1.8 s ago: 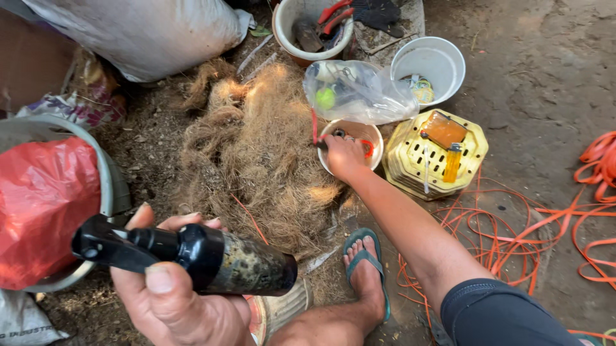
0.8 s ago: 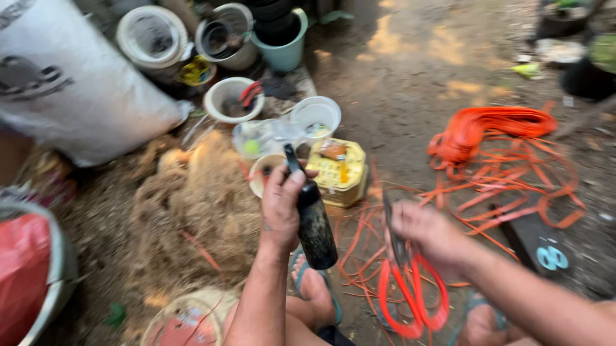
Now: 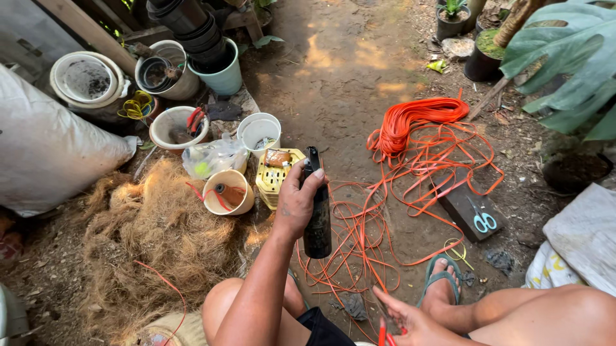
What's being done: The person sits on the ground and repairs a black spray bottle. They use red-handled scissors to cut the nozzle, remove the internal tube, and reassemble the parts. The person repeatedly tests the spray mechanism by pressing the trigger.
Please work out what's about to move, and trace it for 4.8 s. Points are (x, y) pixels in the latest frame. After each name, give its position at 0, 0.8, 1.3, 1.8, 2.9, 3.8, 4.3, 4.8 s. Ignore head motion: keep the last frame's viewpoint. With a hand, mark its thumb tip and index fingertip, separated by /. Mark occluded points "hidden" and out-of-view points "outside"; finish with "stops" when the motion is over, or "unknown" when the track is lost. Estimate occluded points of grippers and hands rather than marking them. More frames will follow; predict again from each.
black spray bottle: (318, 221) (321, 226) (325, 226) (325, 225) (318, 231) (327, 188) stops
black trigger spray head with tube: (313, 161) (330, 165) (335, 165) stops
large red-handled scissors: (384, 327) (412, 205) (408, 205) (407, 205) (416, 202) (408, 207) (412, 208) (377, 231)
left hand: (319, 172)/(321, 166) (341, 179)/(329, 157) (346, 182)/(330, 153) (347, 182)/(330, 153) (348, 182)/(327, 146) (348, 185)/(326, 147) (349, 184)/(327, 145) (347, 187)/(323, 150)
right hand: (386, 338)/(375, 291) (386, 199)/(368, 167) (384, 202)/(360, 167) (384, 201)/(361, 167) (393, 191)/(364, 168) (383, 202)/(365, 172) (390, 198)/(364, 173) (382, 207)/(364, 174)

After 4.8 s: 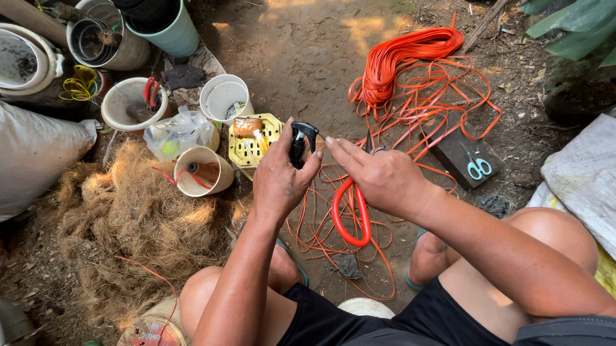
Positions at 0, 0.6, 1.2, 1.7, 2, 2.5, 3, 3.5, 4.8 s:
black spray bottle: (296, 161) (281, 202) (274, 200) (275, 199) (274, 203) (293, 199) (298, 198) stops
black trigger spray head with tube: (303, 136) (278, 127) (261, 120) (254, 119) (254, 120) (292, 131) (304, 135) (309, 135) (312, 135)
large red-handled scissors: (356, 200) (413, 144) (382, 181) (375, 189) (372, 196) (389, 179) stops
left hand: (318, 157)/(286, 118) (298, 137)/(269, 116) (280, 127)/(263, 128) (274, 125)/(257, 125) (271, 126)/(255, 127) (301, 147)/(298, 126) (314, 156)/(308, 128) (319, 155)/(311, 128) (323, 155)/(313, 130)
right hand: (360, 173)/(334, 140) (388, 126)/(371, 112) (350, 180)/(339, 178) (348, 192)/(344, 195) (348, 200)/(342, 198) (354, 175)/(337, 138) (354, 179)/(333, 144) (354, 178)/(335, 142) (360, 177)/(339, 139)

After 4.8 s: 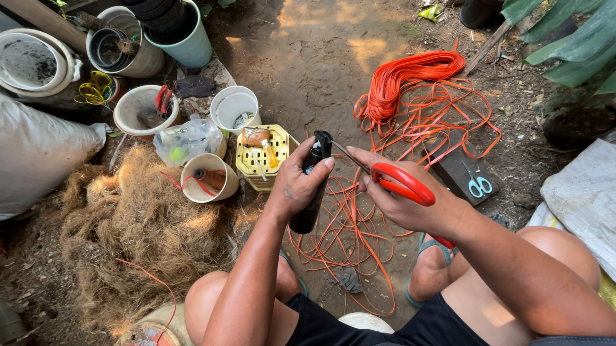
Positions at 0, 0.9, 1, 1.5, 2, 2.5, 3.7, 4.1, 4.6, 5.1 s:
black spray bottle: (307, 205) (309, 172) (310, 170) (312, 171) (311, 169) (312, 169) (112, 211) (104, 194) (167, 192) (281, 163)
black trigger spray head with tube: (321, 144) (316, 144) (317, 143) (320, 145) (319, 142) (321, 143) (4, 188) (17, 169) (101, 150) (246, 81)
large red-handled scissors: (395, 186) (406, 181) (407, 181) (363, 213) (407, 179) (372, 208) (236, 196) (201, 163) (208, 170) (215, 180)
left hand: (332, 163)/(322, 139) (333, 163)/(308, 126) (333, 161)/(308, 124) (334, 164)/(310, 126) (334, 162)/(308, 123) (336, 162)/(309, 125) (21, 183)/(46, 182) (38, 163)/(55, 163) (111, 158)/(124, 153) (221, 103)/(242, 77)
right hand: (368, 185)/(349, 148) (374, 177)/(353, 157) (380, 167)/(350, 155) (374, 191)/(353, 153) (371, 177)/(352, 151) (374, 187)/(356, 149) (231, 196)/(217, 184) (194, 164)/(192, 162) (192, 173)/(196, 172) (294, 137)/(271, 131)

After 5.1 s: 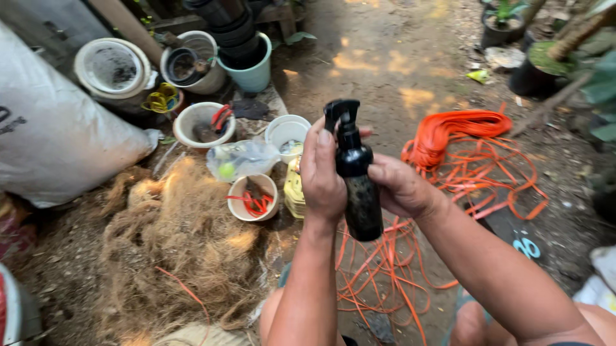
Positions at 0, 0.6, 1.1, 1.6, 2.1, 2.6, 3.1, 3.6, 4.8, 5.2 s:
black spray bottle: (361, 197) (452, 168) (465, 193) (461, 218) (451, 228) (457, 232) (450, 233) (463, 233) (457, 233) (458, 235)
black trigger spray head with tube: (343, 117) (480, 116) (497, 154) (476, 178) (456, 188) (455, 185) (452, 186) (481, 174) (463, 181) (462, 180)
left hand: (322, 135)/(341, 114) (454, 198)/(436, 147) (471, 218)/(454, 160) (434, 183)/(434, 150) (431, 195)/(450, 168) (430, 195)/(451, 169) (424, 196)/(447, 168) (416, 191)/(436, 155) (428, 203)/(455, 165) (428, 202)/(453, 165)
right hand: (376, 174)/(347, 164) (442, 155)/(467, 130) (471, 158)/(478, 140) (451, 180)/(458, 163) (431, 193)/(441, 186) (433, 194)/(440, 183) (429, 196)/(437, 186) (452, 179)/(449, 176) (438, 192)/(440, 179) (439, 193)/(441, 177)

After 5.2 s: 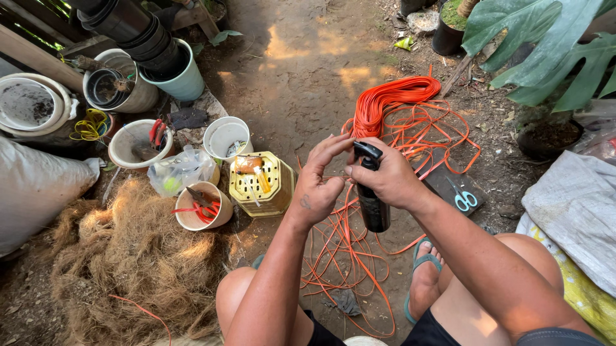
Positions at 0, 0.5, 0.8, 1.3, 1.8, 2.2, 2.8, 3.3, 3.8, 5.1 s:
black spray bottle: (373, 206) (374, 206) (374, 207) (373, 207) (374, 200) (402, 178) (410, 172) (408, 165) (400, 184) (369, 187)
black trigger spray head with tube: (367, 154) (366, 152) (367, 153) (366, 153) (378, 150) (447, 124) (439, 120) (466, 110) (421, 139) (391, 151)
left hand: (337, 181)/(350, 142) (337, 180)/(350, 144) (339, 178)/(350, 143) (339, 180)/(350, 139) (337, 181)/(342, 133) (320, 170)/(317, 130) (324, 170)/(324, 132) (328, 172)/(332, 135) (336, 173)/(341, 138) (392, 201)/(364, 170)
right hand: (349, 170)/(350, 154) (349, 173)/(348, 150) (348, 174)/(348, 150) (349, 172)/(351, 151) (353, 162)/(358, 151) (420, 131)/(426, 113) (405, 113)/(417, 123) (419, 130)/(434, 103) (394, 138)/(407, 118) (364, 158)/(359, 157)

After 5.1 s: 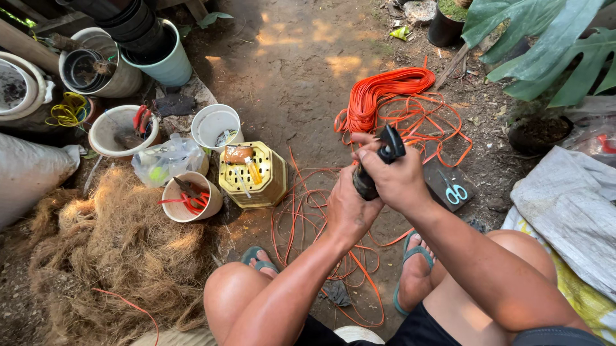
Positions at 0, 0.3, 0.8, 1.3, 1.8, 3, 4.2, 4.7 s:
black spray bottle: (367, 181) (384, 216) (382, 188) (360, 165) (358, 168) (358, 170) (365, 177) (361, 175)
black trigger spray head with tube: (391, 144) (406, 152) (408, 148) (383, 123) (373, 124) (382, 118) (553, 47) (586, 43)
left hand: (390, 196)/(362, 163) (391, 235)/(393, 168) (397, 208)/(384, 171) (386, 176)/(352, 138) (373, 185)/(353, 152) (384, 183)/(357, 155) (378, 198)/(364, 166) (377, 194)/(361, 163)
right hand: (364, 151)/(358, 150) (387, 174)/(378, 181) (375, 159)/(373, 158) (354, 127)/(362, 133) (365, 147)/(349, 131) (363, 134)/(364, 109) (561, 55)/(515, 53) (592, 53)/(550, 45)

